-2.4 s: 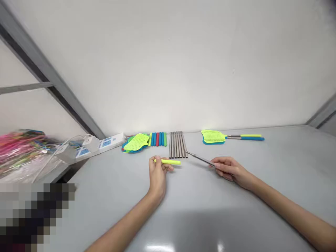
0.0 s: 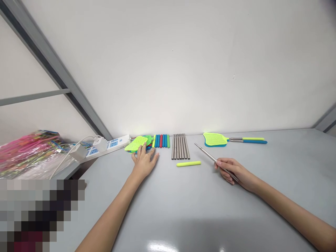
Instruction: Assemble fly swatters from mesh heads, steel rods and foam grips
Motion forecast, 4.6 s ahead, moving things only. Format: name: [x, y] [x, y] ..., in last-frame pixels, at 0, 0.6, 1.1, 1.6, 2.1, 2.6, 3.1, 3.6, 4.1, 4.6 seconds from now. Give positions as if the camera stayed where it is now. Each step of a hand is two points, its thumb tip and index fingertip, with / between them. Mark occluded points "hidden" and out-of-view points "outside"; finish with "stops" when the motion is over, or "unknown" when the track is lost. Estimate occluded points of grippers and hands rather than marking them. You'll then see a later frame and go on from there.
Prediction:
telescopic steel rod: [216, 162] [216, 162] [216, 162] [217, 162] [216, 161] [212, 160] [207, 168] [208, 170] [209, 178] [209, 179]
neon yellow mesh swatter head: [136, 143] [140, 143] [140, 144] [142, 144] [149, 138] [162, 179] [167, 191] [168, 194] [163, 195] [163, 193]
left hand: [157, 154]/[156, 149] [156, 153]/[152, 149] [161, 154]/[156, 148] [157, 155]/[152, 152] [153, 146]/[154, 141] [163, 150]/[161, 165] [176, 161]/[167, 171] [177, 162]/[168, 173] [180, 170]/[170, 179] [179, 169]/[173, 181]
right hand: [217, 162]/[217, 170] [217, 163]/[217, 171] [217, 162]/[217, 171] [217, 162]/[216, 171] [217, 161]/[214, 170] [218, 162]/[210, 165] [216, 169]/[210, 170] [216, 169]/[209, 169] [217, 173]/[212, 180] [216, 175]/[211, 179]

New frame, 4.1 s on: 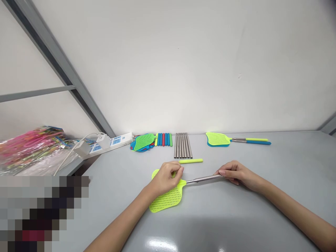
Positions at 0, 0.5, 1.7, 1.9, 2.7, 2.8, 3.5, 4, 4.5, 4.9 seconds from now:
telescopic steel rod: [212, 177] [212, 178] [213, 178] [213, 177] [214, 165] [213, 166] [217, 167] [218, 171] stops
neon yellow mesh swatter head: [167, 192] [167, 190] [170, 191] [169, 190] [171, 163] [172, 162] [176, 164] [179, 168] stops
left hand: [183, 168]/[173, 177] [181, 168]/[176, 179] [184, 167]/[181, 180] [177, 158]/[179, 170] [164, 149]/[168, 153] [164, 149]/[168, 153] [169, 152]/[172, 154] [172, 155]/[175, 158] [174, 155]/[177, 159] [173, 154]/[180, 159]
right hand: [220, 172]/[214, 179] [219, 175]/[214, 179] [220, 177]/[214, 178] [221, 174]/[214, 175] [225, 165]/[217, 164] [223, 168]/[215, 166] [224, 167]/[228, 178] [225, 169]/[225, 179] [225, 169]/[225, 179] [224, 174]/[225, 181]

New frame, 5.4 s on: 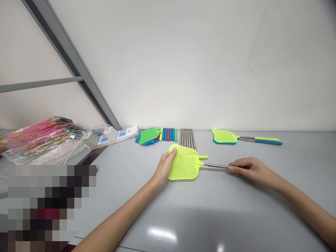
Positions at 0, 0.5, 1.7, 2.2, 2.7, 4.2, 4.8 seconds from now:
neon yellow mesh swatter head: [184, 163] [186, 165] [184, 155] [183, 155] [182, 156] [185, 158] [185, 159]
left hand: [177, 148]/[184, 154] [187, 159]/[187, 158] [170, 146]/[182, 150] [174, 146]/[173, 136] [176, 149]/[172, 140] [182, 153]/[171, 141] [182, 153]/[172, 141]
right hand: [230, 169]/[240, 178] [231, 169]/[240, 181] [230, 164]/[231, 175] [229, 165]/[222, 163] [226, 172]/[227, 183] stops

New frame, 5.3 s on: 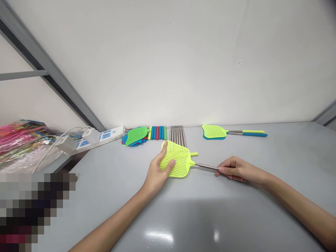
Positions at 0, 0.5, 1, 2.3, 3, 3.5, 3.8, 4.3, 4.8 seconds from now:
telescopic steel rod: [215, 168] [216, 168] [216, 168] [216, 167] [215, 168] [214, 170] [213, 177] [211, 187] [216, 191]
neon yellow mesh swatter head: [176, 160] [177, 160] [176, 160] [175, 158] [175, 159] [174, 164] [172, 176] [163, 190] [156, 193]
left hand: [175, 160]/[165, 143] [177, 160]/[168, 143] [177, 159]/[168, 142] [175, 159]/[165, 141] [175, 158]/[167, 141] [178, 169]/[177, 148] [185, 179]/[188, 172] [190, 190]/[185, 196] [191, 195]/[189, 200]
right hand: [219, 170]/[218, 179] [219, 169]/[219, 178] [220, 169]/[218, 178] [219, 168]/[218, 178] [218, 169]/[217, 178] [216, 171]/[220, 181] [215, 179]/[221, 188] [213, 187]/[222, 196] [209, 183]/[209, 193]

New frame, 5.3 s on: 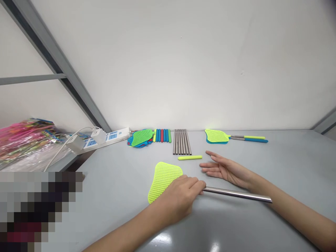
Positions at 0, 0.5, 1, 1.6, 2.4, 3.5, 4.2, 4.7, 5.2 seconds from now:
neon yellow foam grip: [190, 157] [192, 165] [209, 146] [223, 147] [221, 151] [231, 147] [227, 147] [225, 147] [222, 154]
telescopic steel rod: [233, 193] [221, 179] [202, 159] [199, 156] [198, 158] [196, 158] [195, 157] [196, 157] [200, 160]
neon yellow mesh swatter head: [166, 183] [160, 182] [156, 179] [153, 178] [152, 177] [149, 177] [150, 177] [151, 176] [155, 175]
left hand: [189, 192]/[201, 193] [184, 189]/[204, 178] [180, 171]/[194, 160] [180, 168]/[191, 158] [183, 168]/[190, 161] [182, 166]/[188, 161] [181, 165]/[189, 159] [182, 166]/[190, 159] [185, 168]/[195, 160]
right hand: [212, 157]/[206, 152] [205, 157]/[201, 160] [215, 152]/[217, 152] [219, 147]/[215, 145] [214, 154]/[209, 151] [222, 145]/[218, 146] [218, 149]/[212, 150] [217, 149]/[211, 150] [211, 157]/[203, 156]

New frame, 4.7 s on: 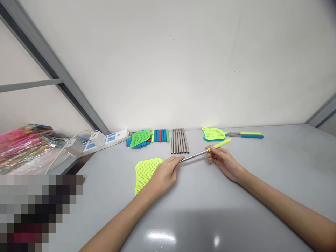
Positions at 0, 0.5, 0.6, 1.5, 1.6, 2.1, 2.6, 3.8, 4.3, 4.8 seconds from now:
neon yellow foam grip: [219, 145] [216, 152] [215, 153] [219, 164] [217, 166] [215, 170] [213, 175] [214, 179] [216, 181] [214, 183]
telescopic steel rod: [192, 156] [196, 158] [196, 159] [200, 167] [200, 168] [200, 172] [199, 177] [201, 180] [205, 186] [205, 187]
neon yellow mesh swatter head: [149, 176] [152, 175] [152, 175] [152, 177] [151, 178] [149, 178] [147, 185] [149, 187] [149, 197] [149, 198]
left hand: [179, 165]/[186, 158] [182, 166]/[191, 159] [183, 167]/[192, 159] [186, 172]/[193, 166] [187, 174]/[193, 168] [185, 177]/[193, 170] [186, 182]/[191, 182] [190, 182]/[187, 189] [191, 192]/[191, 196] [187, 197]/[192, 198]
right hand: [212, 147]/[207, 148] [206, 155]/[199, 154] [205, 157]/[197, 157] [232, 137]/[220, 135] [229, 140]/[217, 138] [216, 150]/[207, 152] [211, 158]/[206, 166] [209, 161]/[203, 165] [211, 159]/[208, 169] [211, 159]/[214, 173]

